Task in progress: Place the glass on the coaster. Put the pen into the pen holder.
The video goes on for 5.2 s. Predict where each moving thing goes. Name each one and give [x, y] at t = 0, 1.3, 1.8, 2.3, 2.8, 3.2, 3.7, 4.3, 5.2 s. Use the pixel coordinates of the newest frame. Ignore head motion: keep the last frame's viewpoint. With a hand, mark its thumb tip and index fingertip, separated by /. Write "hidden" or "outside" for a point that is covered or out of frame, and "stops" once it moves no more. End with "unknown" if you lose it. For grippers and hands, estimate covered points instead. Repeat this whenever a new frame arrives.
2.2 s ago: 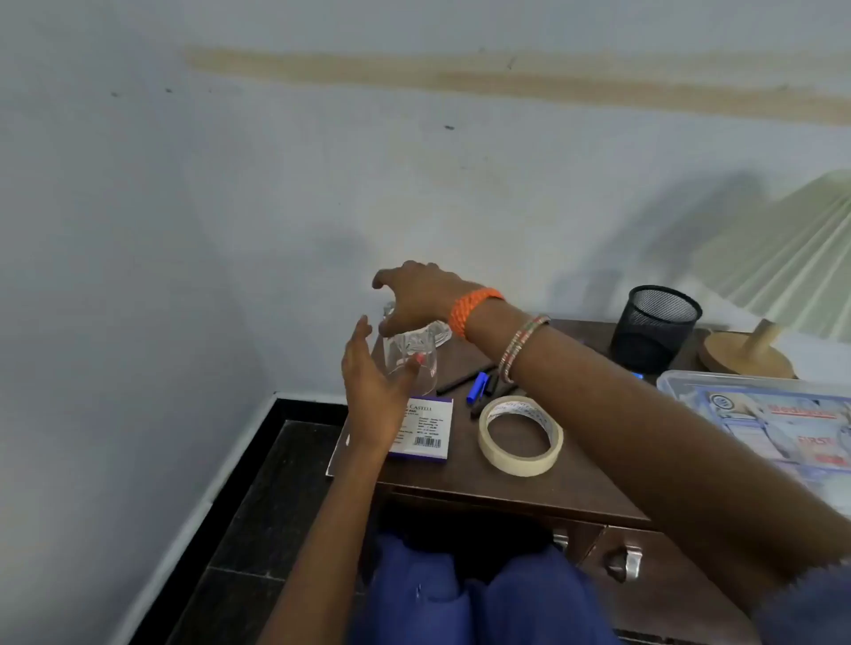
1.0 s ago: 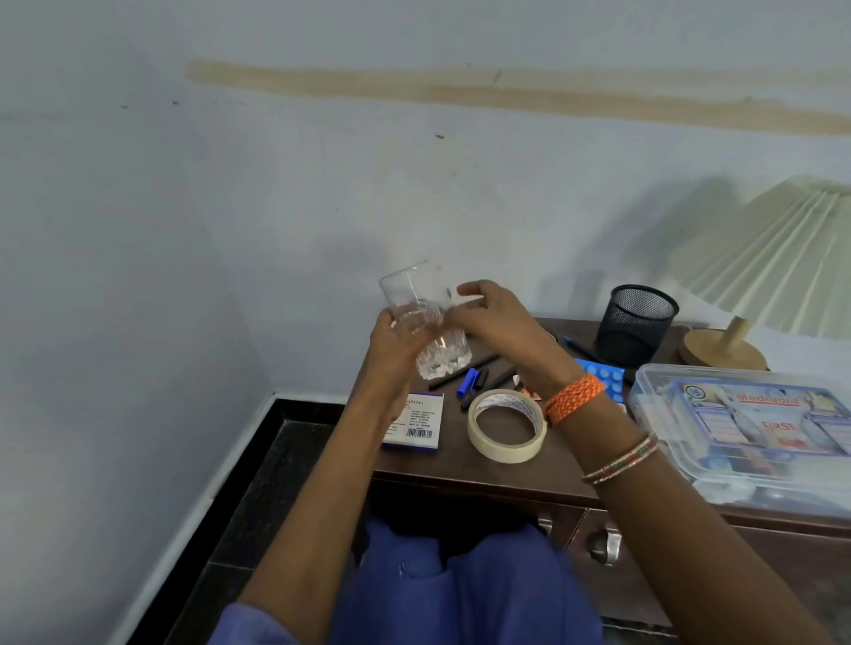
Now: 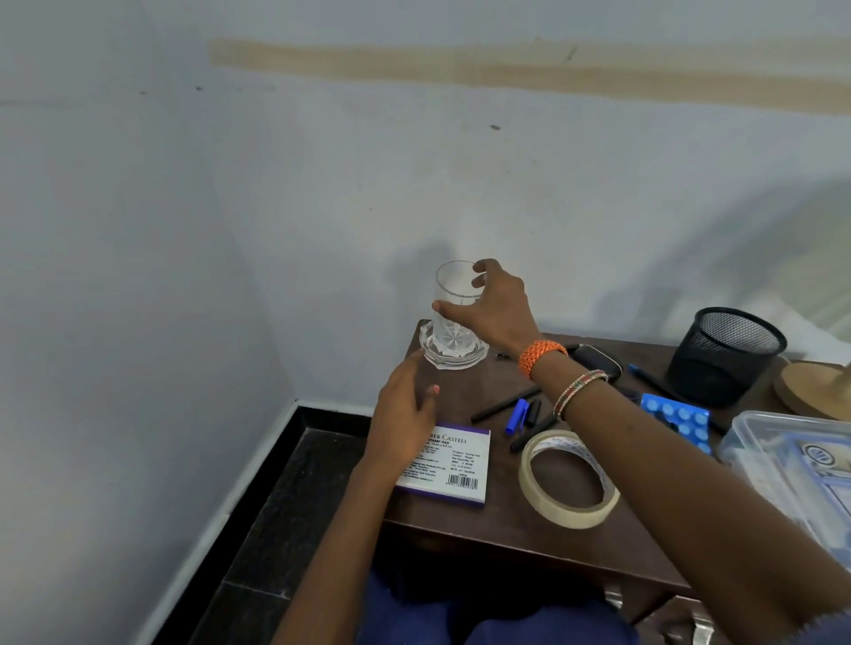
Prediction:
black mesh pen holder: [723, 356] [723, 356] [733, 347] [719, 319] [558, 280] [537, 304] [532, 324] [542, 327] [542, 327]
left hand: [438, 382]/[424, 345] [414, 376]/[420, 364] [544, 379]/[565, 369] [522, 386]/[531, 370] [507, 365]/[507, 360] [501, 368]/[509, 365] [506, 379]/[526, 368] [504, 372]/[518, 363] [553, 334]/[564, 332]
right hand: [434, 304]/[475, 266] [582, 293]/[606, 255] [742, 361]/[742, 350] [717, 339]/[723, 336] [578, 303]/[576, 300] [564, 323]/[555, 323] [560, 331]/[547, 322] [615, 326]/[593, 281] [650, 357]/[624, 348]

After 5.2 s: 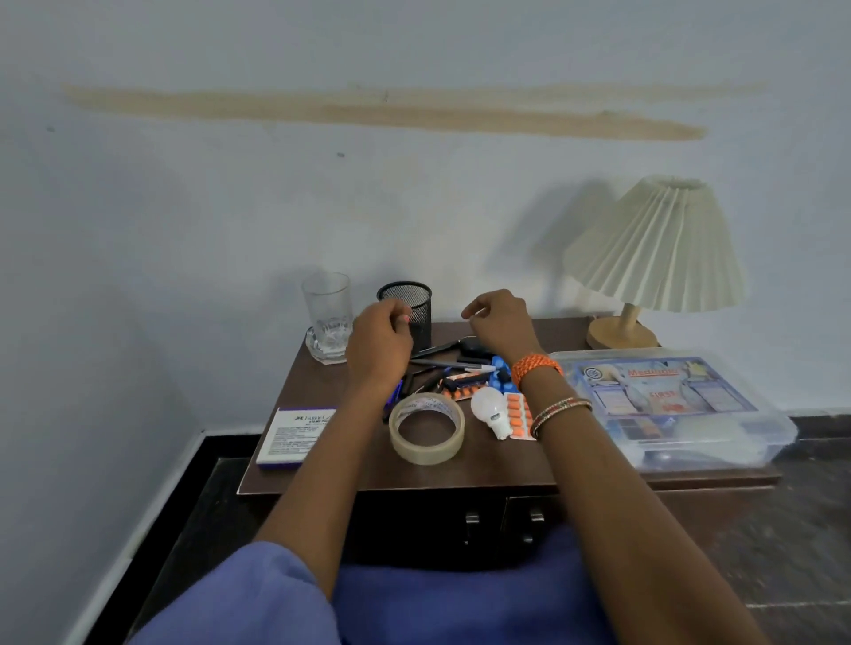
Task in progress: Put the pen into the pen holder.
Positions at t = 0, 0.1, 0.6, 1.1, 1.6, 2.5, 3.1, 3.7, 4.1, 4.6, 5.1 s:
black pen with blue tip: [428, 383] [428, 383] [428, 383] [428, 383] [418, 330] [372, 342] [402, 347] [405, 349] [402, 349] [405, 349] [396, 314]
black pen cap: hidden hidden hidden hidden [456, 359] [456, 359] [456, 359] [456, 359] [456, 359] [448, 362] [443, 282]
left hand: [399, 311]/[410, 309] [402, 328]/[412, 322] [373, 351]/[386, 353] [382, 362]/[393, 366] [409, 349]/[414, 354] [361, 356]/[365, 359] [393, 356]/[396, 354] [395, 358]/[400, 354] [395, 357]/[398, 354] [398, 358]/[401, 353] [380, 321]/[390, 320]
right hand: [481, 321]/[464, 318] [468, 318]/[450, 319] [447, 363]/[434, 366] [448, 368]/[440, 364] [442, 303]/[436, 303] [421, 330]/[410, 327] [509, 337]/[500, 335] [478, 350]/[476, 347] [467, 346]/[468, 346] [465, 348]/[467, 343] [457, 271]/[456, 268]

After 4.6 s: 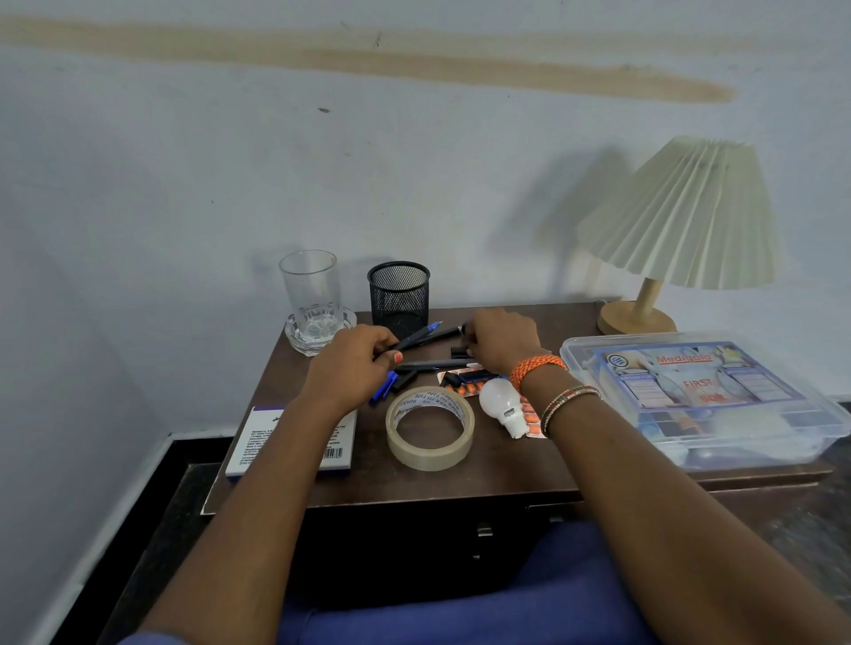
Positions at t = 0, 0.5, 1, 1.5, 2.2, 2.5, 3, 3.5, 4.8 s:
black pen with blue tip: [408, 340] [399, 298] [398, 291] [405, 290] [403, 288] [404, 298] [394, 309] [386, 318] [408, 236]
black pen cap: [463, 352] [469, 251] [452, 251] [454, 258] [423, 256] [413, 259] [403, 255] [395, 270] [420, 201]
left hand: [399, 350]/[402, 345] [380, 308]/[391, 307] [375, 300]/[380, 286] [385, 298]/[389, 286] [400, 293]/[400, 290] [406, 308]/[411, 304] [400, 304]/[406, 296] [386, 310]/[392, 309] [352, 308]/[370, 318]
right hand: [472, 339]/[472, 333] [468, 249]/[466, 246] [462, 242]/[479, 231] [465, 244]/[476, 239] [409, 309]/[426, 236] [386, 373]/[414, 237] [379, 384]/[382, 236] [368, 384]/[368, 259] [429, 198]/[429, 194]

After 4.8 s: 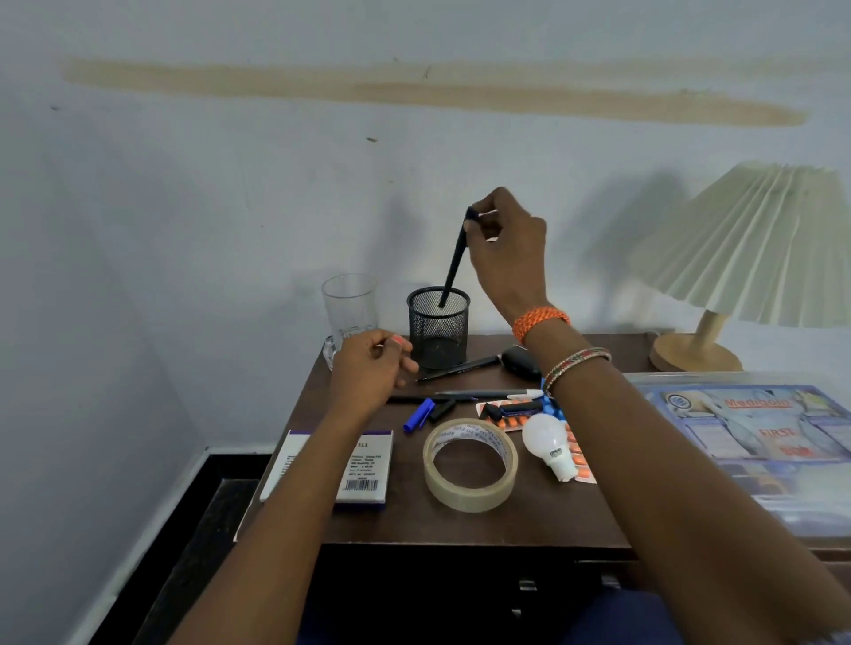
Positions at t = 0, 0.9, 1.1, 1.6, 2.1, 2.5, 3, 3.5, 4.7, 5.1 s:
black pen with blue tip: [456, 261] [433, 318] stops
black pen cap: [468, 225] [422, 283] stops
black pen with white end: [461, 367] [461, 367] [461, 367] [461, 367] [453, 380] [470, 366] [458, 322] [462, 332] [436, 387] [417, 384]
left hand: [393, 332]/[411, 342] [392, 334]/[401, 346] [401, 330]/[411, 343] [410, 345]/[417, 360] [375, 342]/[385, 356] [383, 339]/[396, 360] [441, 316]/[454, 314] [459, 337]/[463, 332] [435, 356]/[450, 366] [410, 367]/[433, 372]
right hand: [475, 222]/[475, 218] [463, 291]/[435, 275] [499, 259]/[459, 244] [512, 335]/[488, 334] [477, 367]/[466, 362] [481, 355]/[468, 353] [466, 331]/[462, 320] [529, 348]/[510, 351] [517, 398]/[504, 395] [513, 390]/[491, 389]

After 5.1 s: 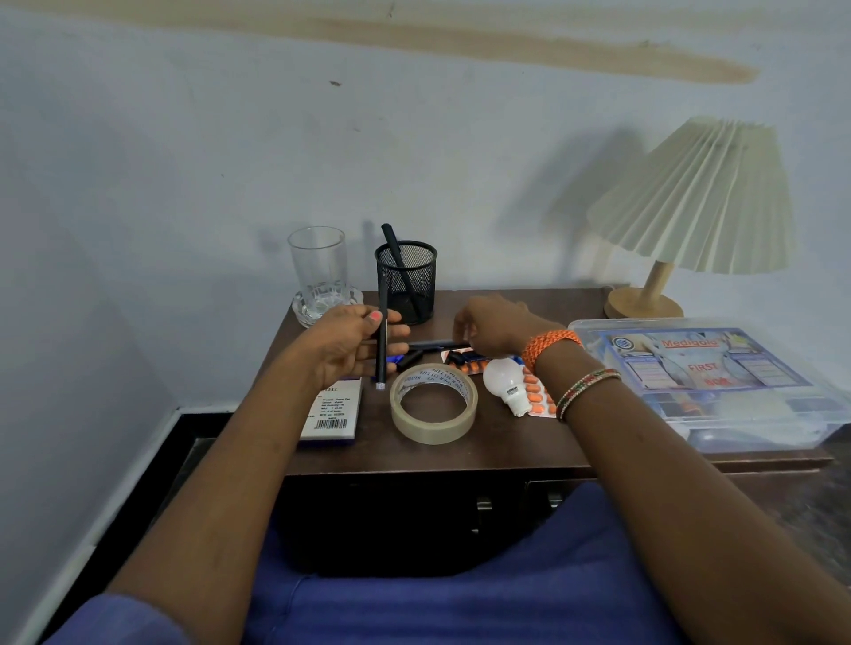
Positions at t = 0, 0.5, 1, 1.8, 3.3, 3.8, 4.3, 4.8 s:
black pen with white end: [383, 330] [350, 319] [310, 346] [339, 312] [355, 291] [357, 294] [397, 252] [406, 233]
blue pen cap: [395, 359] [395, 359] [395, 359] [402, 271] [379, 262] [374, 270] [439, 216] [417, 202]
left hand: [378, 317]/[400, 321] [352, 304]/[365, 317] [318, 326]/[338, 332] [349, 322]/[348, 307] [369, 282]/[354, 265] [361, 293]/[336, 254] [376, 294]/[382, 296] [363, 295]/[374, 297]
right hand: [476, 339]/[455, 339] [445, 326]/[421, 329] [400, 338]/[381, 343] [401, 273]/[396, 269] [393, 250]/[381, 235] [401, 280]/[370, 260] [436, 218]/[445, 201] [422, 205]/[420, 189]

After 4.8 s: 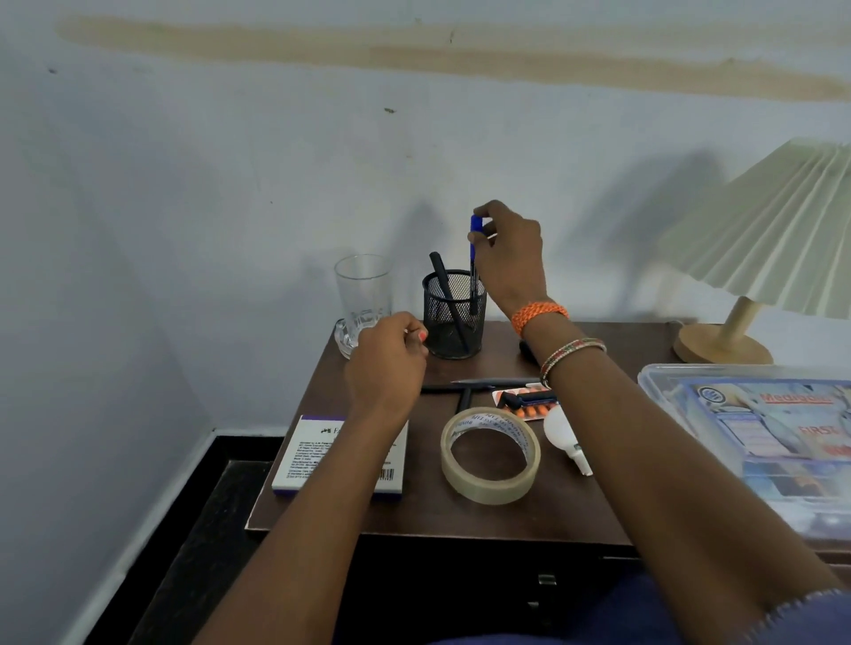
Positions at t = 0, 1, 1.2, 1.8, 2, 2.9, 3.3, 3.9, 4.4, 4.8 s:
black pen with white end: [475, 270] [464, 300] stops
blue pen cap: [476, 231] [442, 267] stops
black pen with blue tip: [598, 368] [598, 368] [598, 368] [598, 368] [598, 368] [537, 268] [432, 312] [406, 317] [415, 332] [427, 334]
black pen cap: [464, 399] [464, 399] [464, 399] [464, 399] [464, 399] [464, 399] [464, 399] [464, 399] [465, 404] [483, 314]
left hand: [414, 330]/[426, 333] [439, 326]/[442, 322] [457, 350]/[468, 323] [446, 373]/[479, 363] [461, 366]/[492, 356] [482, 341]/[476, 275] [450, 307]/[478, 308] [404, 316]/[424, 341] [413, 331]/[428, 345] [429, 335]/[431, 341]
right hand: [479, 234]/[476, 217] [522, 258]/[486, 243] [568, 271]/[528, 264] [638, 319]/[608, 304] [636, 324]/[616, 315] [562, 283]/[538, 276] [476, 323]/[467, 317] [489, 380]/[456, 387] [471, 391]/[458, 393] [478, 320]/[472, 313]

